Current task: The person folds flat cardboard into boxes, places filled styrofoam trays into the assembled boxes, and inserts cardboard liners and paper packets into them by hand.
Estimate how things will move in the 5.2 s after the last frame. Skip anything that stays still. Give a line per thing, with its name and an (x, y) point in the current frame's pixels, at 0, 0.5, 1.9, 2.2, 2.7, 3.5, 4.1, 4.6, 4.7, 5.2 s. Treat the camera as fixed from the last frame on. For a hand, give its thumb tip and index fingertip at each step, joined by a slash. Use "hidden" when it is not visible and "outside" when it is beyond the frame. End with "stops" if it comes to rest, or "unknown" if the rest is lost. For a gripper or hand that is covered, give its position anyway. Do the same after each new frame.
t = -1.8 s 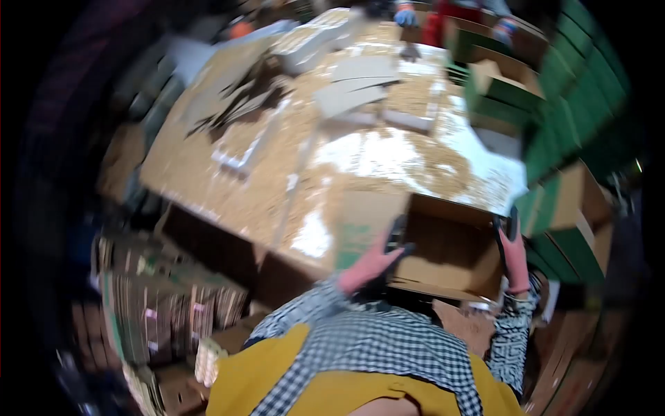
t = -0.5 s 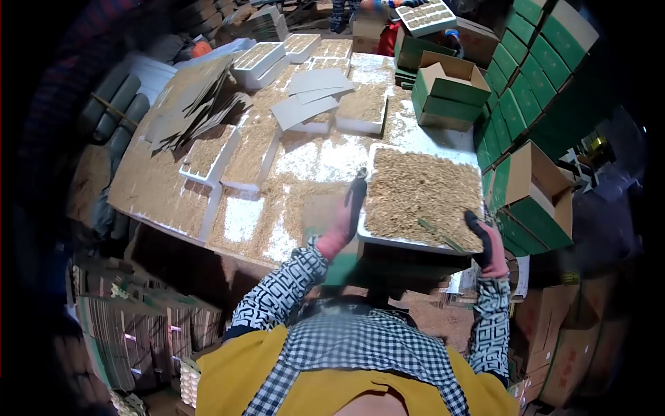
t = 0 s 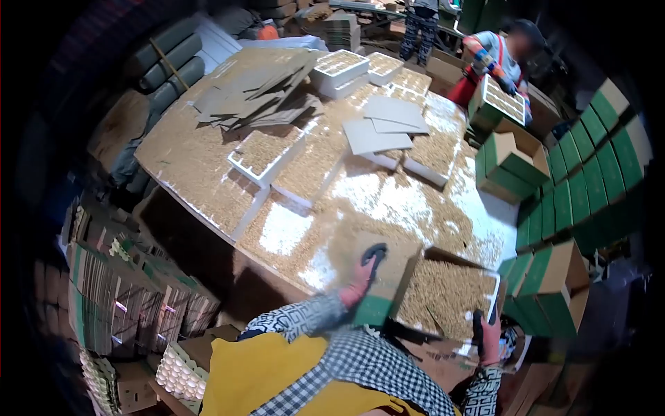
green cardboard box: (442, 296) (444, 295) (449, 300) (449, 300) (449, 300) (566, 282) (574, 287) stops
green cardboard box: hidden hidden hidden hidden hidden (466, 339) (466, 339) (429, 292) (421, 292) (445, 274)
cardboard liner sheet: (374, 138) (376, 137) (395, 189) (416, 181) (444, 306) (555, 278) (587, 293) stops
colorful paper packet: hidden hidden (504, 351) (508, 315) hidden hidden hidden hidden hidden hidden
left hand: (381, 253)/(382, 243) (365, 148)/(366, 143) (362, 247)/(363, 225) (383, 251)/(390, 230) (420, 323)/(434, 321) (523, 256)/(521, 239) (523, 307)/(538, 281) (380, 251)/(358, 239) (382, 249)/(364, 234) (383, 182)/(386, 188)
right hand: (481, 317)/(493, 301) (462, 311)/(476, 303) (512, 357)/(516, 353) (511, 337)/(518, 325) (467, 317)/(471, 302) (588, 318)/(605, 302) (580, 319)/(582, 312) (479, 288)/(496, 288) (460, 281)/(480, 286) (517, 275)/(520, 272)

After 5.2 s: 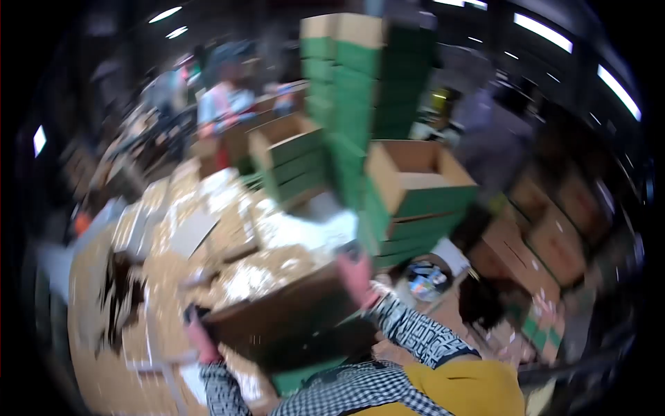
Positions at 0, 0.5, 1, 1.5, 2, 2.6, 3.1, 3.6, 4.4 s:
green cardboard box: (286, 317) (366, 311) (317, 314) (342, 300) (343, 304) (423, 153) stops
filled styrofoam tray: (139, 339) (139, 339) (139, 339) (139, 339) (145, 346) (305, 269) (319, 317) (314, 320) (314, 320)
cardboard liner sheet: hidden hidden hidden hidden hidden (136, 307) (136, 307) (144, 310) (205, 317)
left hand: (192, 305)/(200, 305) (319, 358)/(308, 330) (257, 355)/(258, 338) (183, 358)/(179, 358) (162, 367)/(151, 361) (264, 305)/(269, 298) (247, 329)/(240, 316) (166, 310)/(159, 310) (187, 338)/(178, 330)
right hand: (341, 253)/(344, 247) (348, 304)/(342, 265) (351, 271)/(341, 262) (344, 283)/(348, 251) (340, 287)/(346, 253) (368, 245)/(346, 239) (352, 299)/(353, 288) (341, 295)/(341, 278) (437, 267)/(433, 259)

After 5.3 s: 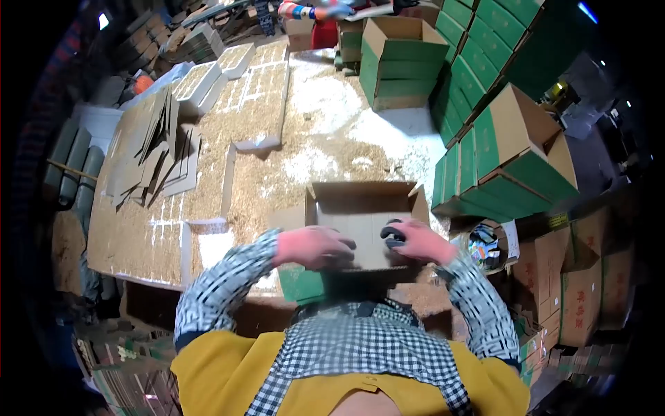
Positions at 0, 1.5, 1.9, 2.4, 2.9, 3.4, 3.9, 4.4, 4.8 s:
green cardboard box: hidden (378, 236) (326, 224) (390, 215) (354, 257) (329, 248) (319, 233) (330, 242) (330, 242)
filled styrofoam tray: (206, 187) (206, 187) (206, 187) (206, 187) (206, 187) (206, 187) (206, 187) (351, 172) (404, 236)
left hand: (327, 265)/(351, 254) (307, 209)/(282, 206) (263, 216)/(257, 213) (269, 194)/(278, 179) (292, 240)/(295, 234) (280, 218)/(283, 215) (195, 206)/(192, 215) (297, 213)/(285, 189) (320, 228)/(316, 212)
right hand: (394, 250)/(389, 230) (540, 235)/(550, 225) (412, 205)/(422, 202) (419, 191)/(438, 172) (412, 284)/(390, 259) (399, 208)/(408, 181) (396, 206)/(404, 179) (448, 167)/(412, 159) (458, 256)/(463, 226)

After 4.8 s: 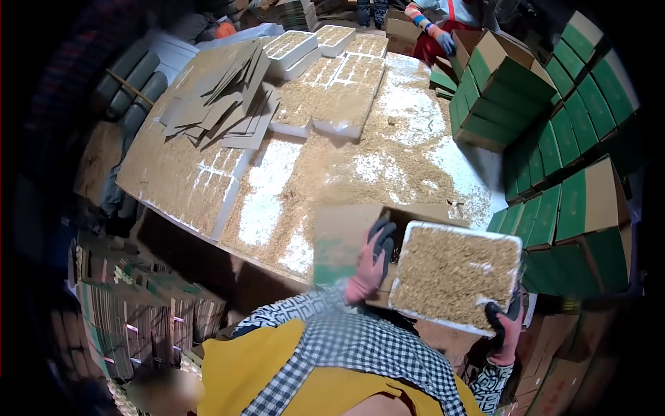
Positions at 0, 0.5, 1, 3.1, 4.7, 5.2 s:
green cardboard box: (426, 260) (393, 236) (413, 253) (413, 253) (407, 257) hidden
filled styrofoam tray: (455, 276) (403, 264) (403, 264) (403, 264) hidden hidden
cardboard liner sheet: hidden hidden (318, 162) (285, 199) (400, 268) hidden
colorful paper packet: hidden hidden (508, 306) (377, 246) hidden hidden
left hand: (390, 242)/(390, 225) (334, 127)/(336, 120) (310, 168)/(309, 165) (287, 195)/(284, 188) (383, 261)/(365, 245) (607, 233)/(615, 198)
right hand: (495, 312)/(507, 285) (438, 271)/(452, 260) (507, 310)/(517, 303) (522, 310)/(522, 306) (428, 275)/(452, 256) unknown

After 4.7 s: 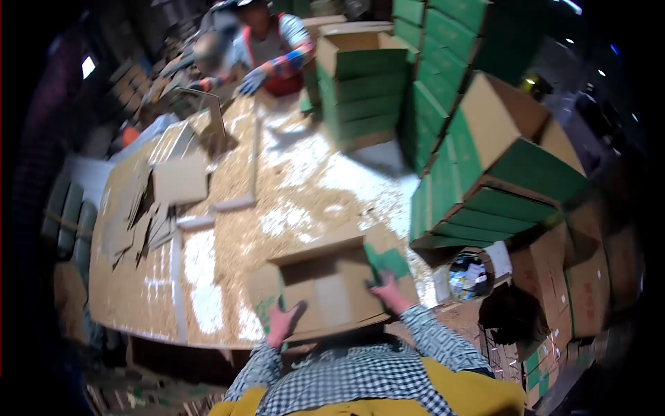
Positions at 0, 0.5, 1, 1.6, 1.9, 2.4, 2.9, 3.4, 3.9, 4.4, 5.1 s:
green cardboard box: (327, 289) (595, 110) (528, 120) stops
green cardboard box: hidden (401, 305) (401, 305) (292, 283) (271, 286) (325, 304) (318, 301) (319, 291) (316, 295) (326, 296) (308, 284)
filled styrofoam tray: hidden hidden hidden (158, 314) (158, 314) (158, 314) (158, 314) (159, 310) (243, 248) (366, 300) (322, 296)
cardboard liner sheet: (181, 180) (181, 180) (181, 180) (181, 180) (181, 180) (181, 180) (181, 180) (181, 180) (181, 180) (181, 180) (181, 230)
left hand: (306, 303)/(289, 295) (501, 156)/(492, 110) (444, 227)/(438, 187) (227, 279)/(230, 277) (198, 256)/(205, 250) (289, 302)/(275, 283) (293, 287)/(273, 266) (159, 329)/(160, 335) (198, 300)/(198, 286) (277, 275)/(272, 264) (196, 250)/(188, 238)
right hand: (363, 292)/(380, 262) (630, 169)/(629, 154) (606, 165)/(602, 157) (375, 243)/(384, 236) (348, 266)/(359, 249) (375, 332)/(354, 322) (380, 241)/(371, 228) (350, 261)/(360, 234) (352, 254)/(349, 235) (403, 313)/(413, 286) (351, 294)/(359, 278)

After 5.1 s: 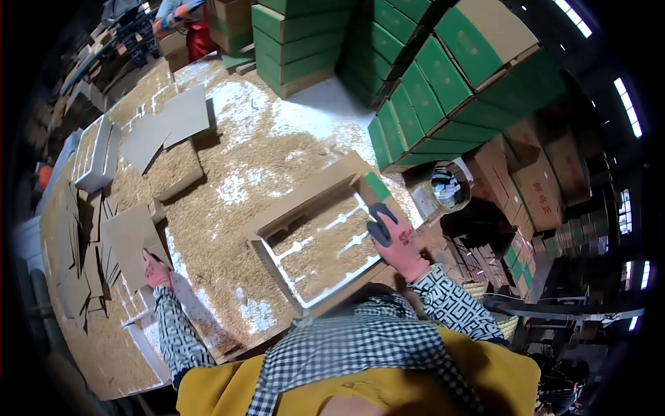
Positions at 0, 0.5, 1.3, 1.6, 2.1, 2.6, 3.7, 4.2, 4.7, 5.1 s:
green cardboard box: (317, 239) (324, 244) (324, 244) (324, 244) (342, 205) (562, 49) (524, 32) (524, 32) (524, 32) hidden
green cardboard box: hidden hidden hidden hidden hidden (481, 215) (376, 231) (468, 223) (416, 219) (365, 245)
cardboard liner sheet: (135, 244) (141, 236) (328, 243) (334, 258) (367, 205) hidden hidden hidden hidden hidden
left hand: (158, 260)/(144, 250) (160, 258)/(150, 255) (313, 289)/(302, 276) (267, 275)/(230, 253) (274, 227)/(262, 211) (525, 90)/(520, 47) (221, 255)/(223, 243) (324, 283)/(313, 249) (278, 288)/(293, 263) (312, 260)/(283, 251)
right hand: (378, 230)/(381, 210) (458, 192)/(459, 180) (367, 249)/(355, 227) (378, 220)/(370, 201) (405, 194)/(414, 130) (575, 96)/(571, 84) (403, 179)/(400, 172) (389, 183)/(397, 150) (419, 240)/(406, 221) (374, 181)/(370, 168)

